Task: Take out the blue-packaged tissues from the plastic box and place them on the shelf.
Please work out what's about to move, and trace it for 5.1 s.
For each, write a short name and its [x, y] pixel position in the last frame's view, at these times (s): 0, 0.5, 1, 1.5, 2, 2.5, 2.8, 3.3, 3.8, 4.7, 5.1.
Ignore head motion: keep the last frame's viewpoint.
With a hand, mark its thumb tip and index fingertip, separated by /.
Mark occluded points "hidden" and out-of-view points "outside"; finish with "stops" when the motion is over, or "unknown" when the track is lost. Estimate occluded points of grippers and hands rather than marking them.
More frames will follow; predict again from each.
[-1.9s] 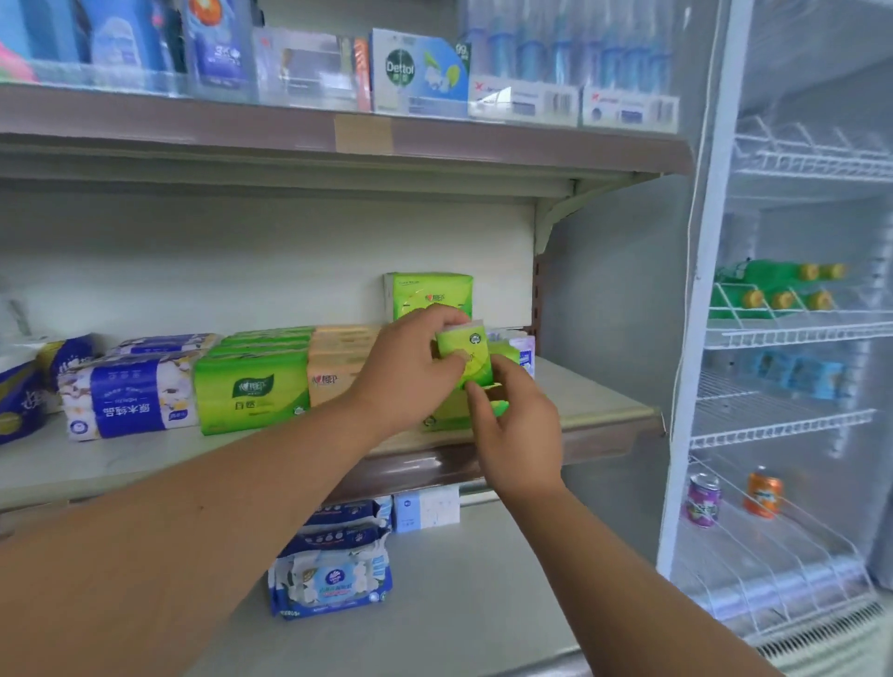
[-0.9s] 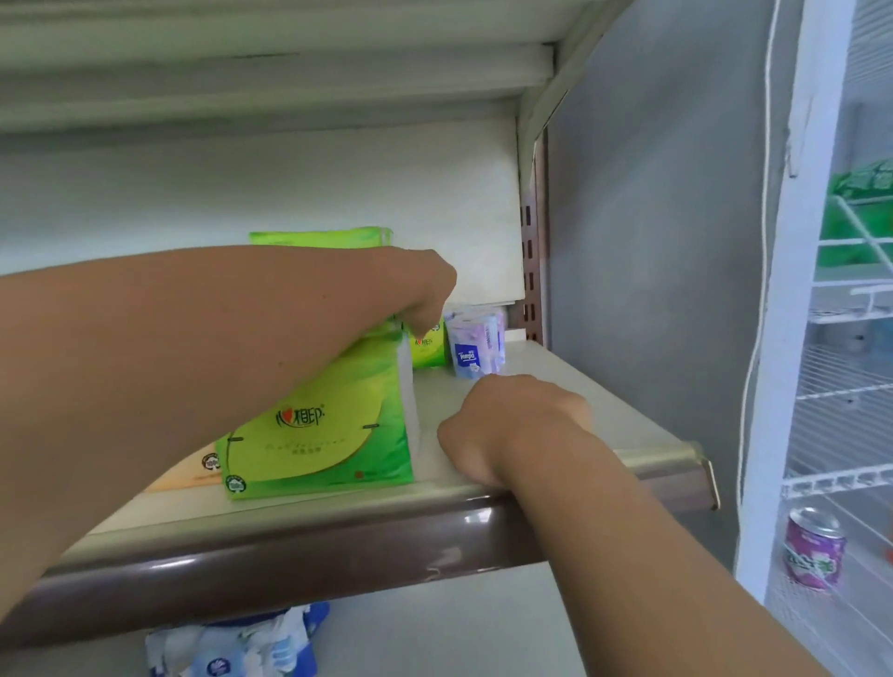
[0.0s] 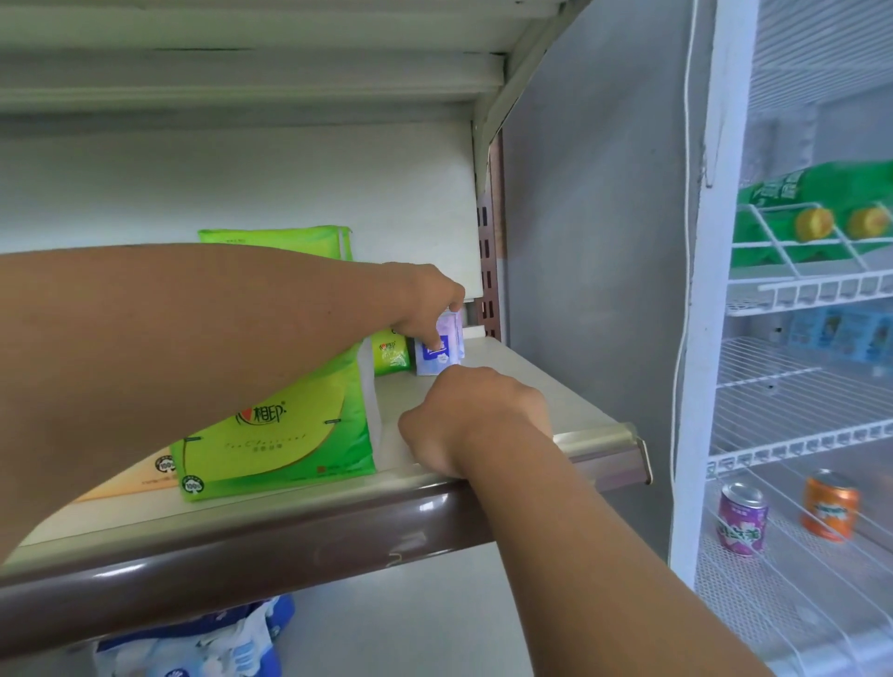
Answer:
left hand: [441, 341]/[453, 302] [453, 312]/[432, 285] [321, 378]/[366, 344] outside outside outside outside outside outside outside outside
right hand: [426, 408]/[439, 406] [418, 394]/[441, 401] [366, 401]/[380, 436] outside outside outside unknown

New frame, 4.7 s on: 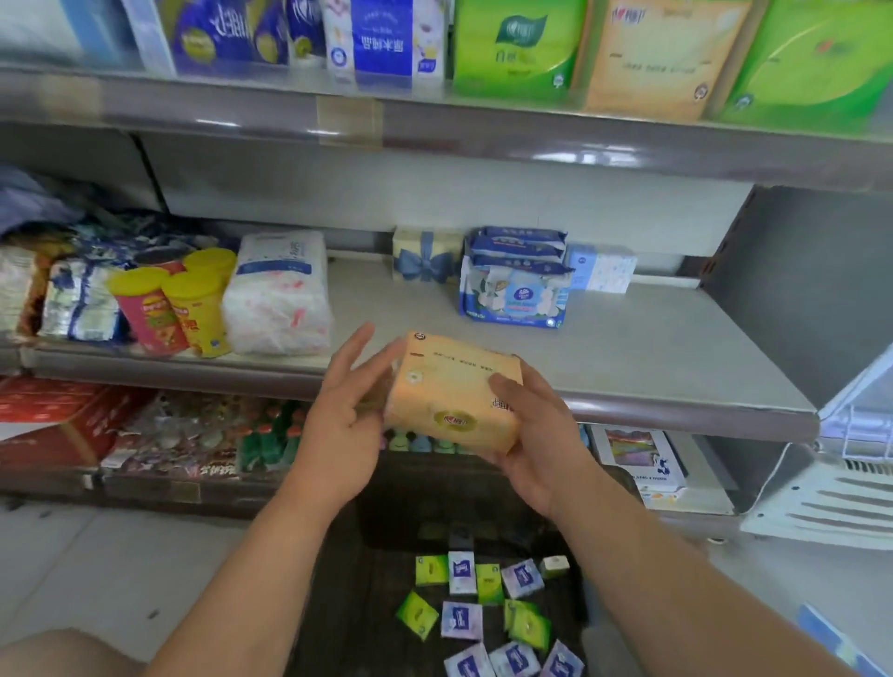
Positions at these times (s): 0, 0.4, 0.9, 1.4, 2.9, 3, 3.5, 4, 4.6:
orange soft tissue pack: [453, 392] [442, 326] outside [709, 11] hidden hidden hidden hidden hidden
bunch of blue-white pocket tissue packs: [462, 572] [462, 572] [462, 572] [462, 572] [462, 572] [462, 572] [462, 572] [454, 569] [457, 640]
bunch of blue-white pocket tissue packs: [462, 620] [462, 620] [462, 620] [462, 620] [462, 620] [462, 620] [462, 620] [465, 617] [430, 644]
left hand: [390, 403]/[406, 340] [405, 326]/[396, 298] [551, 14]/outside [665, 30]/outside [455, 604]/[452, 581] [454, 601]/[451, 577] [457, 597]/[459, 589] [455, 624]/[455, 609] [420, 651]/[412, 634]
right hand: [490, 381]/[487, 359] [468, 327]/[488, 280] [631, 13]/outside [724, 34]/outside [486, 588]/[501, 570] [483, 585]/[497, 568] [466, 568]/[469, 555] [458, 575]/[466, 548] [459, 634]/[465, 632]

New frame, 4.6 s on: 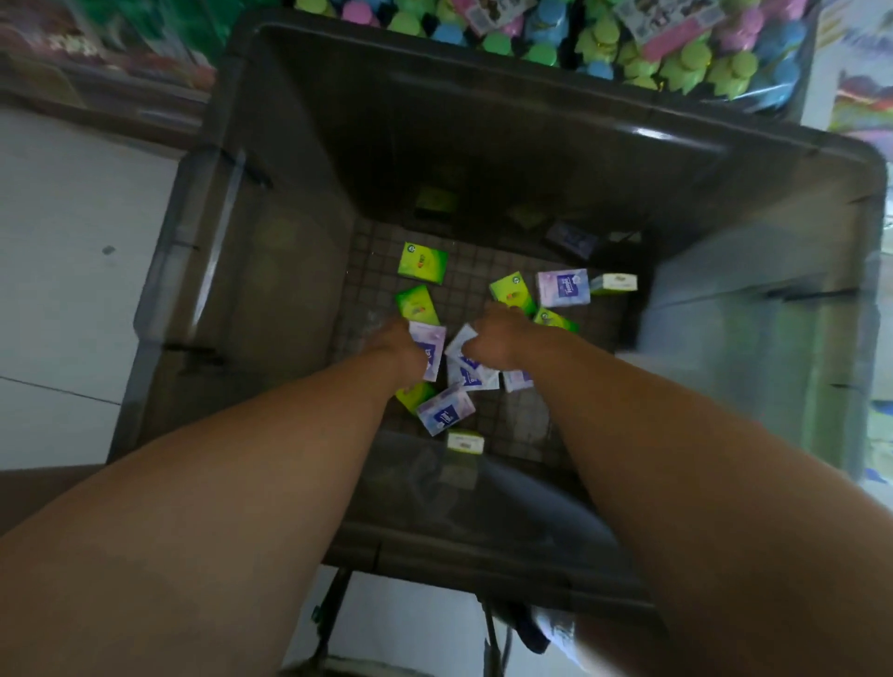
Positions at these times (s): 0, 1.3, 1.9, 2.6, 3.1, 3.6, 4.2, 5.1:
bunch of blue-white pocket tissue packs: [463, 345] [449, 392] [571, 359] [574, 369] [576, 351] [599, 316] [582, 336] [699, 210]
bunch of blue-white pocket tissue packs: [427, 350] [435, 438] [469, 416] [544, 360] [527, 361] [566, 269] [582, 288] [627, 126]
left hand: [415, 351]/[410, 330] [416, 454]/[428, 423] [464, 433]/[445, 424] [563, 381]/[547, 379] [539, 360]/[539, 347] [580, 286]/[557, 268] [585, 321]/[572, 294] [626, 156]/[662, 153]
right hand: [467, 343]/[476, 340] [439, 401]/[445, 410] [565, 362]/[569, 371] [572, 351]/[585, 375] [578, 339]/[573, 342] [602, 309]/[598, 303] [583, 324]/[587, 319] [727, 213]/[711, 191]

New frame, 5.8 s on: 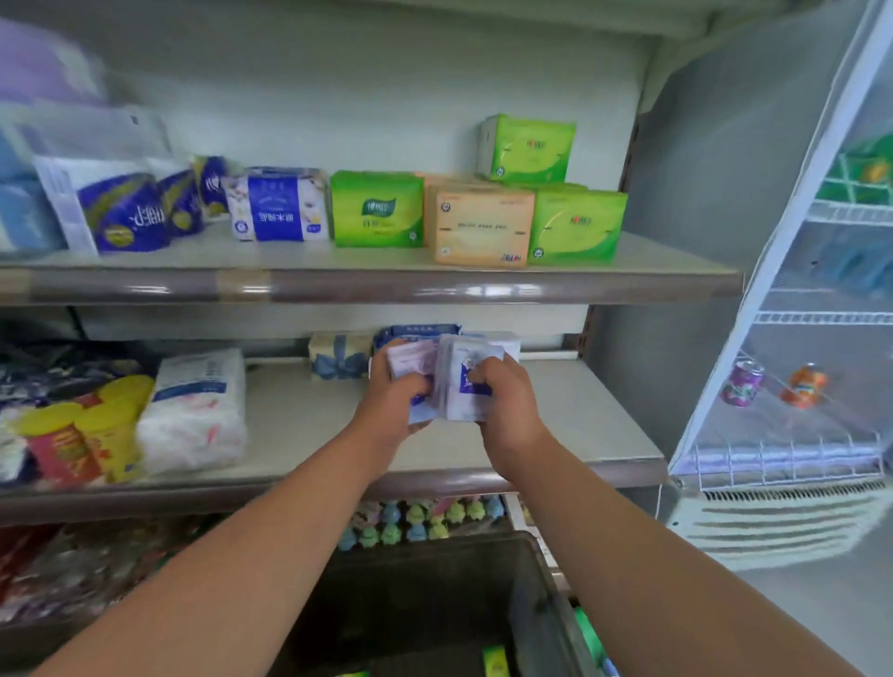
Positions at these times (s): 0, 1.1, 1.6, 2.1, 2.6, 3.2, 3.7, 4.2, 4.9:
bunch of blue-white pocket tissue packs: [467, 378] [675, 212] [685, 174] [622, 216] [623, 228] [626, 228] [627, 232] [630, 230] [623, 241]
bunch of blue-white pocket tissue packs: [414, 377] [654, 197] [658, 196] [631, 208] [608, 219] [611, 222] [607, 227] [610, 224] [601, 243]
left hand: [432, 389]/[429, 346] [649, 158]/[630, 193] [665, 136]/[658, 149] [621, 197]/[630, 193] [622, 215]/[618, 207] [628, 216]/[622, 203] [656, 220]/[624, 208] [653, 217]/[629, 200] [650, 234]/[630, 225]
right hand: [466, 381]/[456, 372] [688, 199]/[667, 187] [694, 161]/[668, 156] [624, 206]/[613, 187] [625, 220]/[610, 216] [630, 221]/[613, 214] [637, 202]/[610, 211] [653, 191]/[629, 202] [618, 188]/[620, 193]

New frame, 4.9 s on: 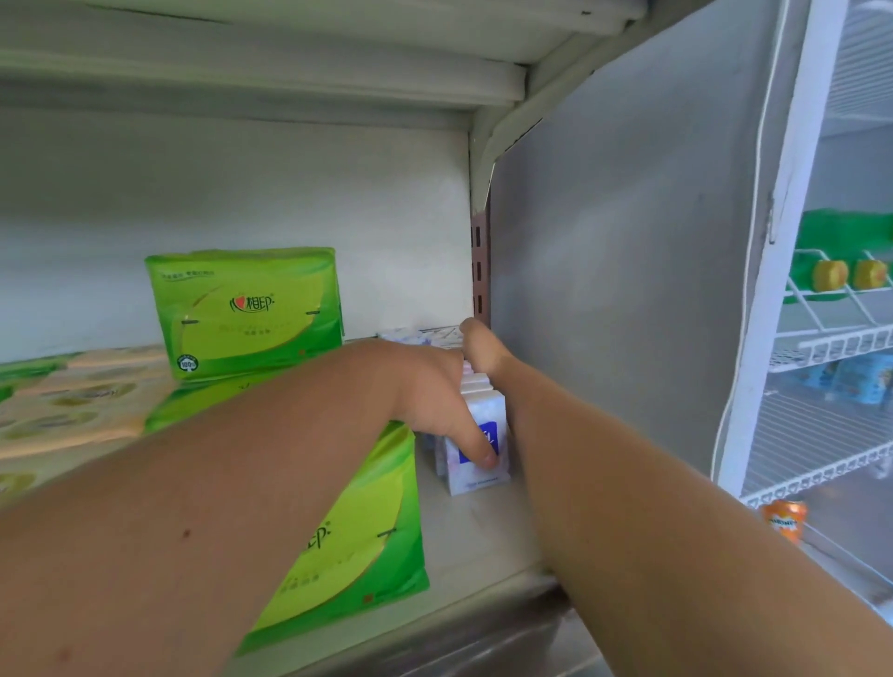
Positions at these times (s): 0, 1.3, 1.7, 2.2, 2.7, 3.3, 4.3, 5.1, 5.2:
bunch of blue-white pocket tissue packs: [476, 440] [480, 442] [478, 444] [479, 470] hidden hidden hidden hidden hidden
left hand: [505, 470]/[479, 415] [509, 468]/[473, 418] [504, 461]/[462, 413] [501, 442]/[459, 436] [516, 480]/[510, 457] unknown
right hand: [461, 330]/[462, 343] [477, 342]/[457, 363] [497, 330]/[477, 374] [504, 362]/[478, 392] [579, 410]/[538, 462] unknown

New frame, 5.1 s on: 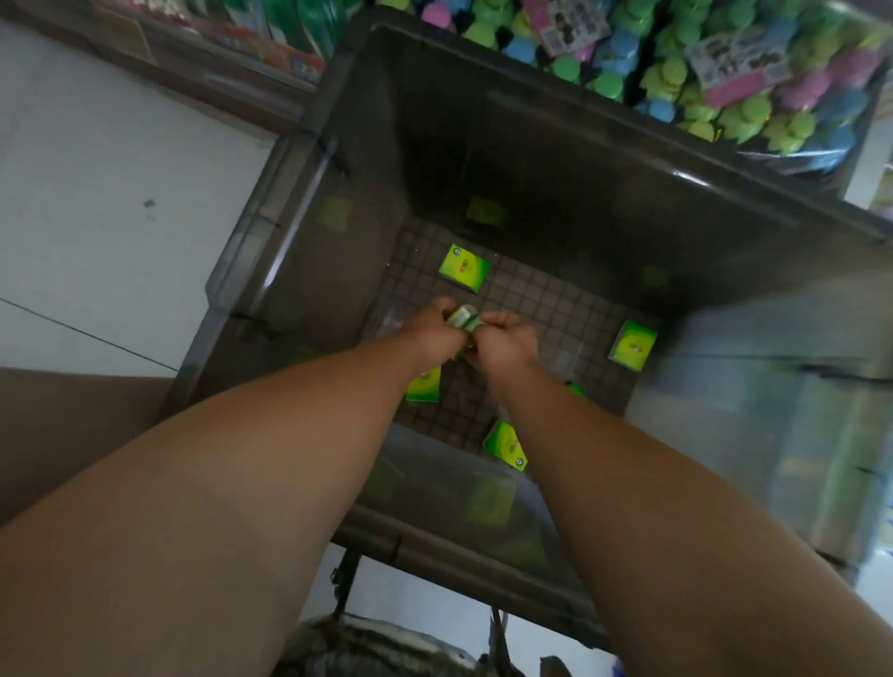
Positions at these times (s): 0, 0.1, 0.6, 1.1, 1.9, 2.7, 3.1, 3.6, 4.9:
bunch of green pocket tissue packs: [465, 321] [461, 315] [438, 352] [432, 362] [443, 325] [450, 345] [444, 347] [457, 324] [484, 269]
left hand: [470, 340]/[462, 317] [480, 342]/[463, 319] [454, 365]/[435, 362] [429, 368]/[412, 366] [443, 336]/[452, 342] [377, 386]/[372, 369] [429, 383]/[408, 364] [458, 281]/[477, 322] [468, 228]/[466, 270]
right hand: [468, 334]/[473, 320] [474, 330]/[474, 314] [471, 331]/[472, 333] [420, 348]/[431, 371] [439, 318]/[454, 303] [448, 326]/[450, 330] [445, 327]/[447, 332] [454, 305]/[446, 315] [465, 257]/[458, 269]

